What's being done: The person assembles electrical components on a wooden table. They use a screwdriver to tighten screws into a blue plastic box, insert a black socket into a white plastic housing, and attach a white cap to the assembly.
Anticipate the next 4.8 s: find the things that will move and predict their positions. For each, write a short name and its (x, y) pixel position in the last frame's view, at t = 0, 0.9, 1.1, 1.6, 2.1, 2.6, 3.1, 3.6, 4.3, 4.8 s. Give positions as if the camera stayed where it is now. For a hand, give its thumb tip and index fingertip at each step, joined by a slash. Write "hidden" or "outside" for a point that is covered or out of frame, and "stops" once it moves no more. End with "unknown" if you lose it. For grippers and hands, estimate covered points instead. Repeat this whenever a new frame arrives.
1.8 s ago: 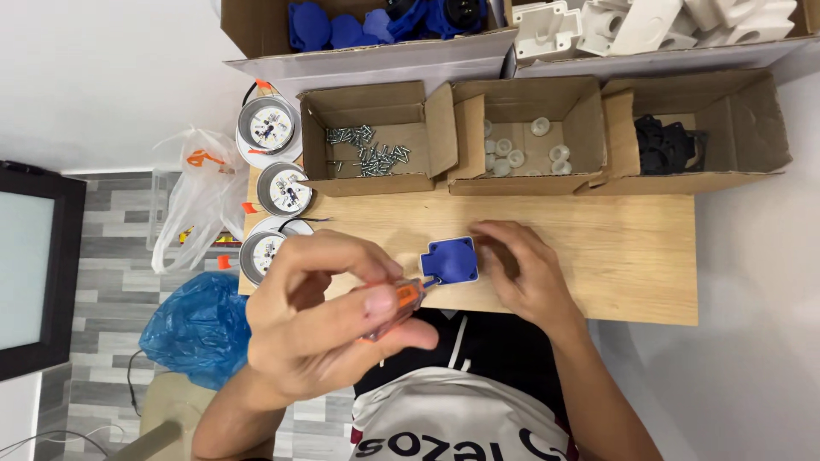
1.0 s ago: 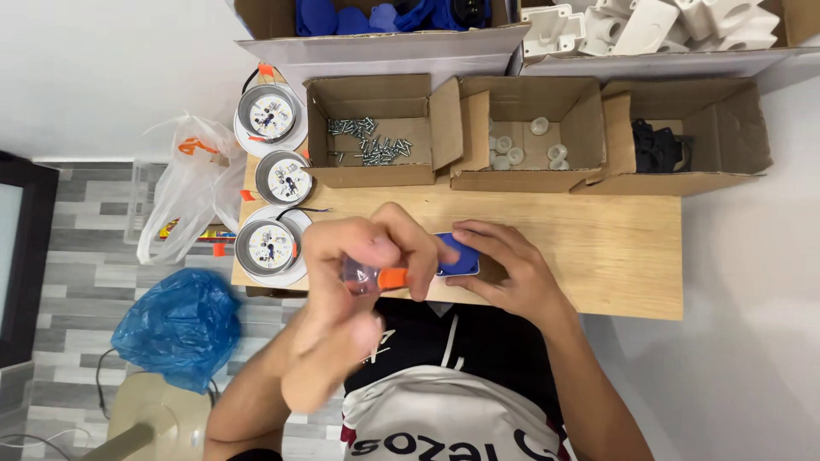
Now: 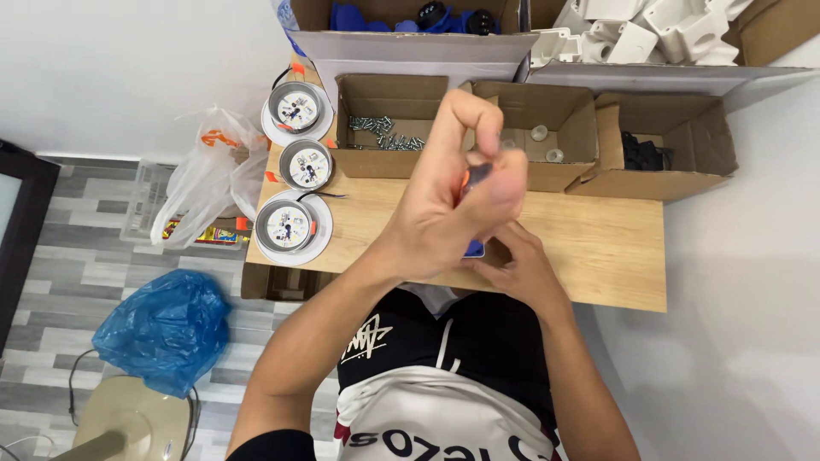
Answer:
orange-handled screwdriver: (474, 182) (473, 199) (470, 219) (503, 226) (495, 194) (516, 228) (501, 224) (505, 219) (515, 178) (500, 215)
left hand: (497, 168)/(492, 153) (490, 166)/(478, 154) (469, 160)/(477, 158) (478, 174)/(531, 182) (486, 192)/(496, 174) (501, 181)/(528, 188) (496, 193)/(522, 195) (534, 182)/(551, 182) (528, 184)/(551, 148) (494, 183)/(538, 192)
right hand: (461, 260)/(473, 244) (460, 266)/(466, 220) (460, 270)/(466, 222) (458, 266)/(470, 230) (459, 267)/(467, 224) (492, 268)/(517, 243) (468, 256)/(504, 266) (459, 261)/(466, 227) (462, 261)/(467, 222) (460, 262)/(475, 246)

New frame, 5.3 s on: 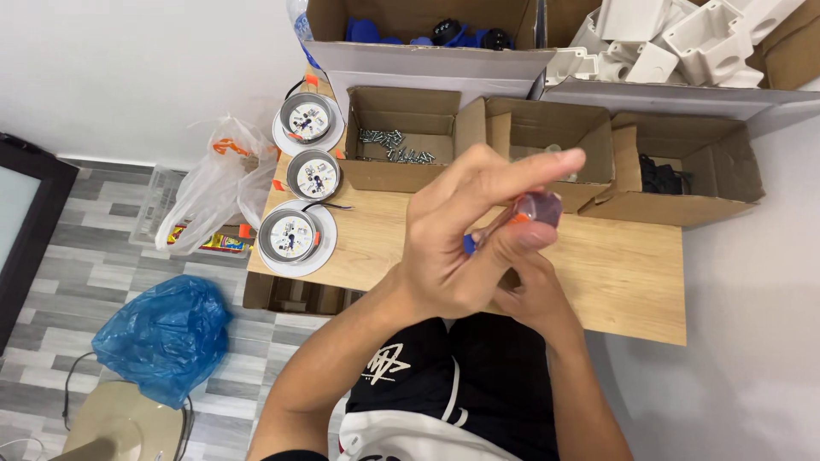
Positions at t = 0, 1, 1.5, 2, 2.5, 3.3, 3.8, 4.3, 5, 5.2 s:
orange-handled screwdriver: (530, 213) (395, 227) (468, 304) (585, 331) (584, 301) (581, 297) (582, 296) (580, 293) (596, 316) (566, 342)
left hand: (547, 224)/(562, 161) (343, 192)/(419, 180) (617, 439)/(633, 411) (514, 261)/(577, 229) (412, 155)/(425, 161) (402, 143)/(408, 154) (399, 164)/(404, 156) (411, 161)/(419, 153) (407, 257)/(404, 249) (417, 262)/(410, 257)
right hand: (478, 276)/(481, 237) (465, 283)/(474, 238) (483, 331)/(497, 277) (566, 344)/(549, 305) (610, 321)/(560, 277) (619, 312)/(562, 265) (625, 310)/(566, 263) (630, 311)/(565, 260) (587, 314)/(601, 301) (554, 340)/(568, 327)

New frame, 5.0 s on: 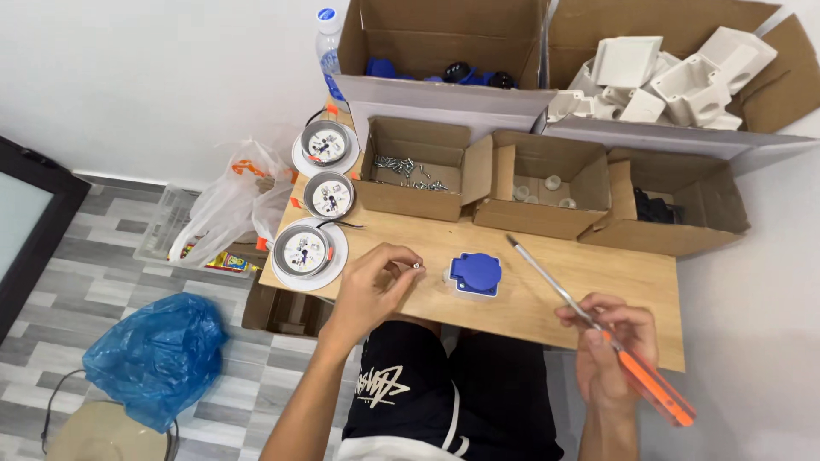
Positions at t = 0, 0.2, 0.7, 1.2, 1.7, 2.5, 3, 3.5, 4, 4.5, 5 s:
orange-handled screwdriver: (602, 334) (573, 357) (537, 345) (534, 345) (532, 314) (443, 253) (430, 259) (352, 240) (458, 232) (484, 242) (502, 248)
small silver screw: (418, 265) (427, 270) (431, 275) (432, 278) (439, 284) hidden hidden (420, 312) (497, 294) (505, 289) (508, 292)
left hand: (423, 271)/(420, 263) (431, 276)/(425, 271) (432, 280)/(427, 275) (433, 283)/(432, 277) (438, 290)/(439, 287) (439, 287)/(434, 250) (431, 284)/(437, 276) (393, 274)/(395, 249) (488, 267)/(479, 245) (507, 267)/(501, 255) (514, 271)/(510, 267)
right hand: (593, 331)/(606, 320) (562, 354)/(575, 343) (525, 347)/(531, 336) (524, 348)/(529, 338) (506, 315)/(513, 304) (412, 276)/(442, 263) (409, 300)/(431, 262) (490, 309)/(482, 240) (473, 305)/(485, 242) stops

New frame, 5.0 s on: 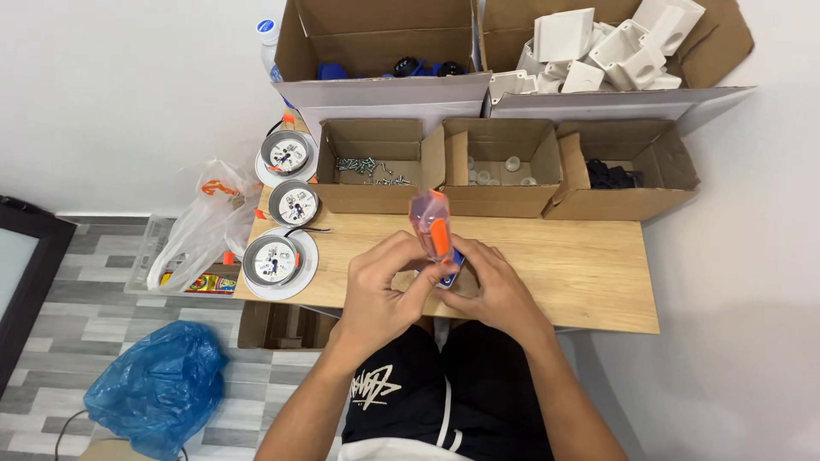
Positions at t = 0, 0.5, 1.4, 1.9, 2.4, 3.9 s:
orange-handled screwdriver: (437, 238) (446, 240) (459, 246) (435, 243) (440, 225) (427, 229)
small silver screw: (447, 280) (444, 281) (451, 292) (451, 298) (451, 298) (458, 280)
left hand: (452, 260)/(446, 256) (450, 261)/(461, 268) (456, 267)/(470, 274) (456, 271)/(455, 269) (461, 266)/(468, 267) (465, 260)/(464, 259)
right hand: (437, 297)/(442, 237) (438, 296)/(444, 253) (435, 299)/(447, 254) (435, 300)/(443, 235) stops

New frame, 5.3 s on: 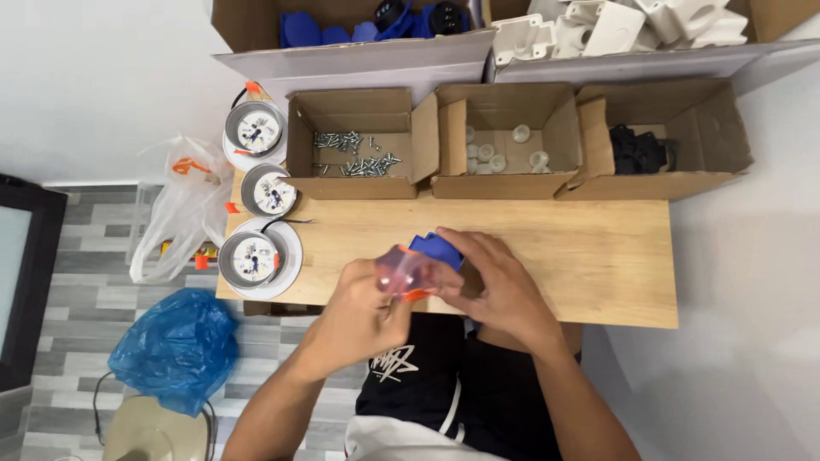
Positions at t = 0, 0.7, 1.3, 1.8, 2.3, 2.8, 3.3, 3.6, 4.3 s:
orange-handled screwdriver: (410, 275) (414, 324) (448, 260) (446, 288) (458, 323) (449, 282) (437, 274) (432, 288) (440, 274)
left hand: (431, 278)/(437, 304) (450, 307)/(446, 285) (443, 270)/(443, 281) (436, 286)/(451, 299) (448, 294)/(448, 287) (439, 277)/(447, 293) (445, 285)/(456, 309) (451, 291)/(462, 303) (438, 281)/(447, 294)
right hand: (436, 300)/(441, 230) (435, 306)/(440, 231) (441, 294)/(443, 231) (434, 301)/(443, 229) (449, 286)/(440, 229) (435, 301)/(442, 230) stops

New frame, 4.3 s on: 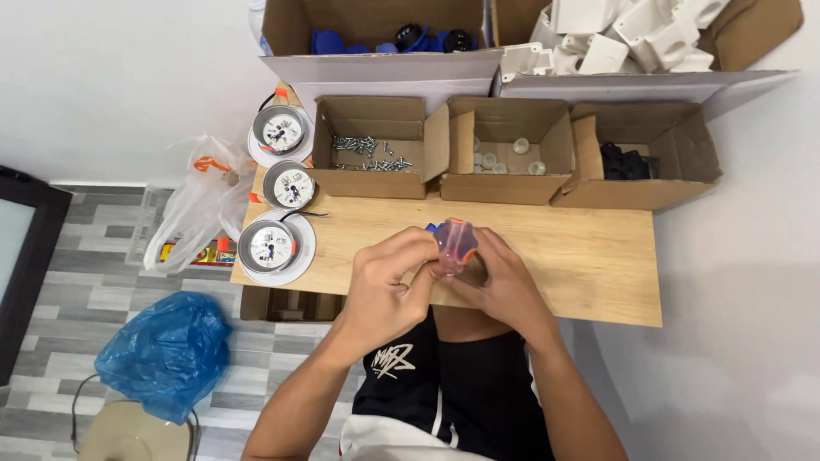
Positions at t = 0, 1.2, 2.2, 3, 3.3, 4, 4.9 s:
orange-handled screwdriver: (454, 248) (409, 240) (352, 247) (366, 255) (305, 178) (351, 129) (355, 130)
left hand: (451, 255)/(459, 265) (419, 252)/(436, 254) (402, 253)/(388, 238) (383, 226)/(367, 202) (320, 138)/(331, 127) (388, 128)/(369, 119) (384, 129)/(367, 121)
right hand: (443, 283)/(447, 232) (441, 279)/(454, 224) (438, 284)/(470, 215) (418, 268)/(409, 255) unknown

